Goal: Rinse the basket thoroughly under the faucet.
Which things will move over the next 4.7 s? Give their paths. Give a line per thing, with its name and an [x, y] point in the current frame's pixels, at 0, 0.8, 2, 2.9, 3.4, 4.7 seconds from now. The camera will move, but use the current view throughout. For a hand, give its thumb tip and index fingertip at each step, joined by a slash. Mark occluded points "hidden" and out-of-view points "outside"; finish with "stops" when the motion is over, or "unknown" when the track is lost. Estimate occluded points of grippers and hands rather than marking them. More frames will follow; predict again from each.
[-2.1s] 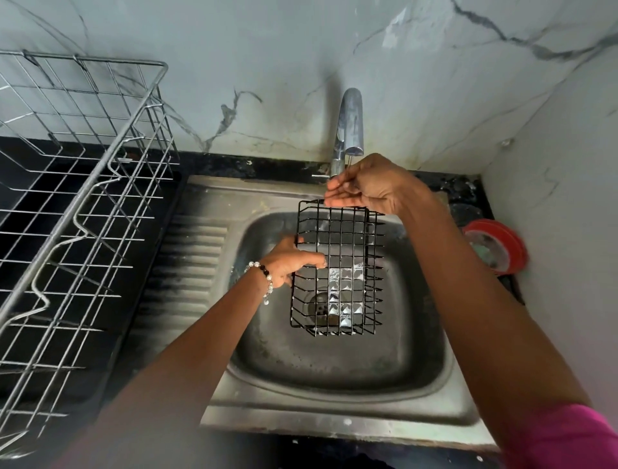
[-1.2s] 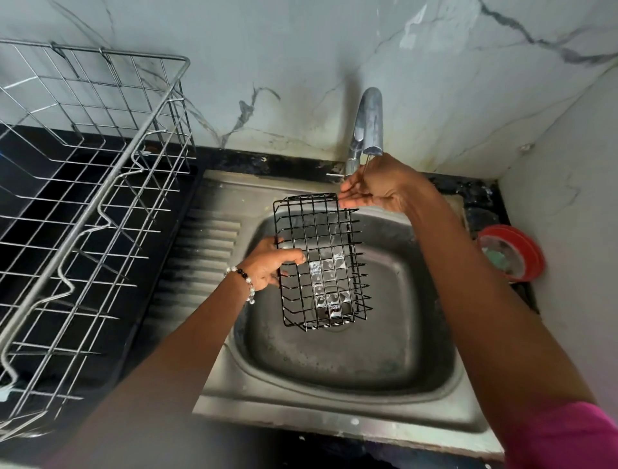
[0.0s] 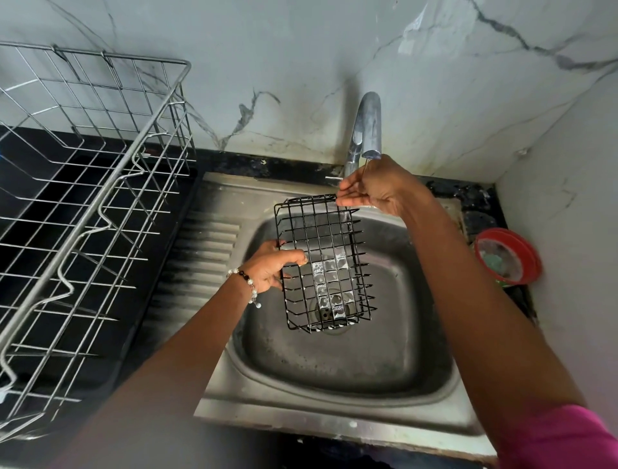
black wire basket: [323, 263] [321, 261] [330, 258] [333, 246] [321, 234] [322, 223]
left hand: [306, 264]/[293, 248] [302, 263]/[293, 251] [310, 252]/[306, 255] [314, 221]/[311, 232] [295, 244]/[298, 248] [301, 238]/[299, 245]
right hand: [355, 189]/[344, 191] [355, 187]/[345, 191] [349, 220]/[338, 204] [347, 209]/[342, 183] [337, 242]/[330, 209] [356, 183]/[348, 190]

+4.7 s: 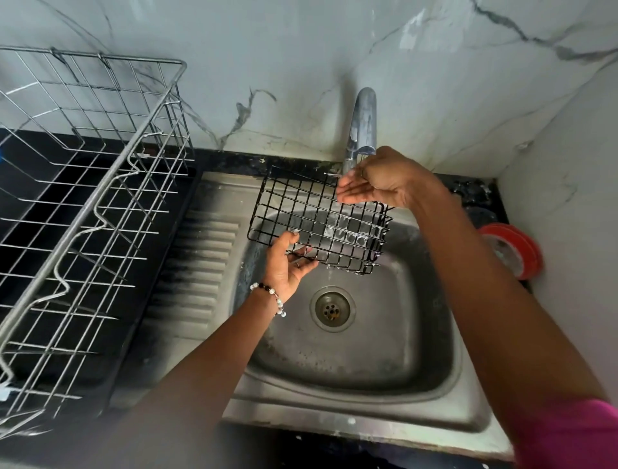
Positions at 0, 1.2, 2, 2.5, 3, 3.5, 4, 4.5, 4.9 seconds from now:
black wire basket: [320, 220] [315, 226] [320, 224] [317, 216] [308, 210] [310, 207] [314, 208] [306, 209] [297, 212]
left hand: [299, 235]/[297, 242] [295, 236]/[295, 242] [302, 233]/[301, 237] [295, 227]/[295, 233] [291, 226]/[292, 229] [295, 227]/[295, 232] [299, 228]/[298, 232] [290, 226]/[290, 229] [279, 227]/[279, 228]
right hand: [352, 180]/[345, 187] [341, 243]/[332, 222] [329, 233]/[333, 222] [341, 222]/[331, 211] [341, 242]/[329, 216] [338, 248]/[339, 227] [321, 229]/[328, 222] [347, 217]/[337, 209] [341, 230]/[327, 221]

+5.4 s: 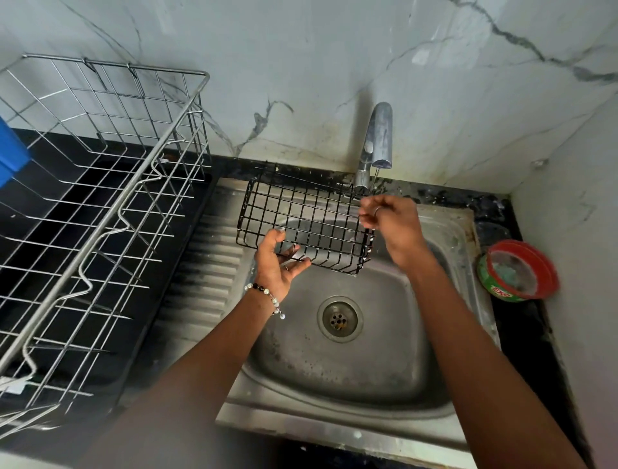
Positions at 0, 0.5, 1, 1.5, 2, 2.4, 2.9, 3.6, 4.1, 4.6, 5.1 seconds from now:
black wire basket: [307, 221] [311, 224] [314, 226] [307, 224] [308, 223] [344, 249] [370, 255] [374, 267] [353, 244] [327, 228] [315, 222]
left hand: [286, 234]/[287, 237] [292, 237]/[291, 242] [292, 238]/[292, 242] [288, 234]/[286, 237] [288, 234]/[288, 236] [309, 250]/[311, 254] [333, 242]/[334, 245] [343, 247]/[338, 246] [320, 240]/[317, 239] [299, 236]/[299, 237] [294, 239]/[293, 240]
right hand: [367, 208]/[360, 205] [366, 229]/[356, 231] [355, 244]/[351, 232] [368, 222]/[364, 218] [363, 202]/[355, 204] [353, 207]/[341, 210] [371, 197]/[357, 203] [369, 200]/[355, 202] [352, 187]/[341, 191] [350, 191]/[337, 196] [352, 197]/[339, 206]

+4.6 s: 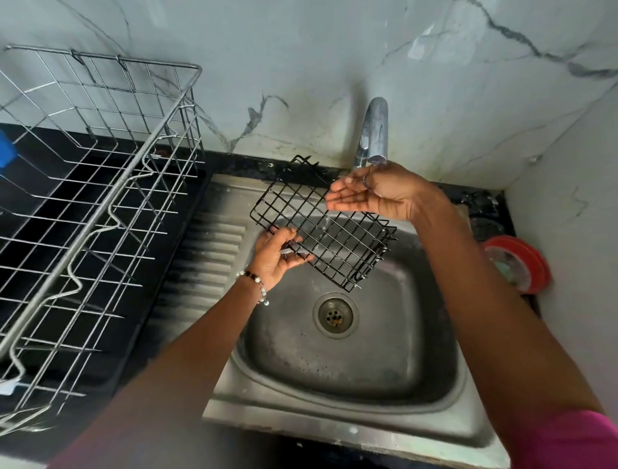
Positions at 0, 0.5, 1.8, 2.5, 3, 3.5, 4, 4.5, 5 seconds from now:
black wire basket: [323, 224] [311, 219] [294, 218] [327, 253] [341, 247] [321, 247] [305, 231] [308, 220] [314, 219]
left hand: [295, 233]/[294, 234] [289, 236]/[288, 237] [272, 226]/[275, 231] [280, 248]/[287, 247] [266, 237]/[280, 251] [276, 248]/[278, 247] [279, 207]/[266, 176] [293, 196]/[285, 156] [301, 197]/[293, 153]
right hand: [345, 187]/[332, 193] [348, 193]/[334, 202] [370, 202]/[356, 211] [363, 243]/[359, 217] [347, 276]/[355, 215] [348, 287]/[344, 272] [362, 207]/[344, 213] [364, 213]/[347, 218] [369, 220]/[352, 222]

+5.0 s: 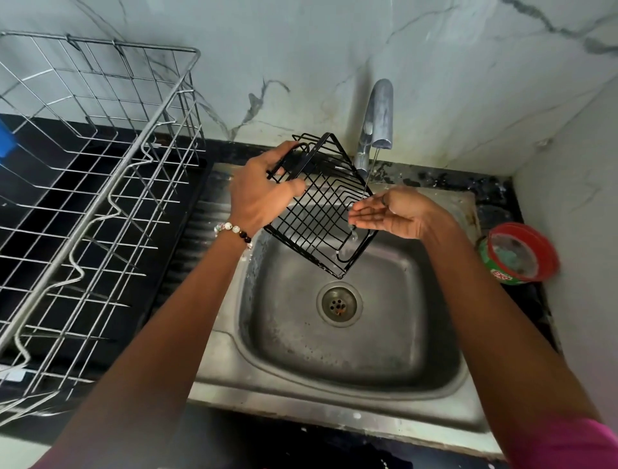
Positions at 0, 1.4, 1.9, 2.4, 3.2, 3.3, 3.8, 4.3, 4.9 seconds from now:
black wire basket: [318, 206] [329, 190] [301, 189] [325, 193] [296, 178] [297, 175] [312, 181] [336, 179] [322, 181]
left hand: [304, 183]/[296, 139] [273, 201]/[264, 150] [236, 200]/[221, 152] [266, 193]/[261, 191] [214, 172]/[215, 166] [218, 171]/[217, 165] [246, 179]/[249, 174] [270, 171]/[273, 172] [254, 172]/[253, 168]
right hand: [373, 208]/[356, 210] [404, 208]/[392, 200] [348, 229]/[347, 212] [383, 217]/[383, 205] [342, 212]/[341, 203] [345, 210]/[344, 199] [354, 213]/[358, 202] [369, 217]/[376, 205] [340, 223]/[365, 210]

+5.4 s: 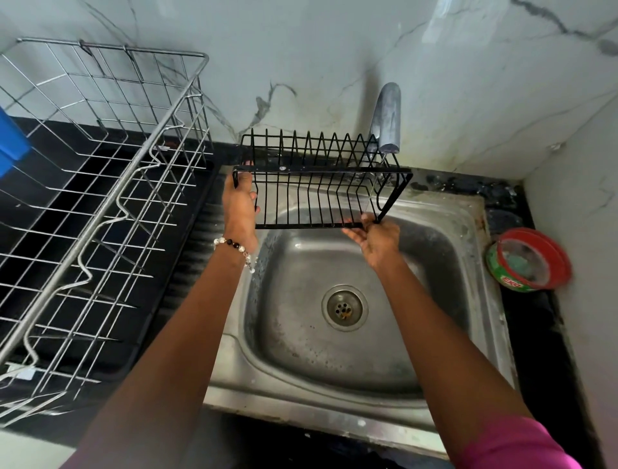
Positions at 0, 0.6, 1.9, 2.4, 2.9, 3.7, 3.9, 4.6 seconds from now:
black wire basket: [320, 181] [340, 197] [388, 251] [405, 231] [384, 234] [395, 228] [398, 230] [344, 253]
left hand: [248, 172]/[253, 169] [280, 205]/[286, 207] [344, 242]/[346, 231] [360, 230]/[360, 225] [346, 236]/[349, 227] [351, 224]/[358, 224] [354, 204]/[360, 220] [309, 208]/[323, 215]
right hand: [359, 221]/[362, 217] [392, 219]/[397, 212] [443, 204]/[449, 193] [470, 185]/[476, 178] [455, 194]/[452, 190] [467, 187]/[466, 175] [462, 193]/[464, 182] [328, 327]/[336, 284]

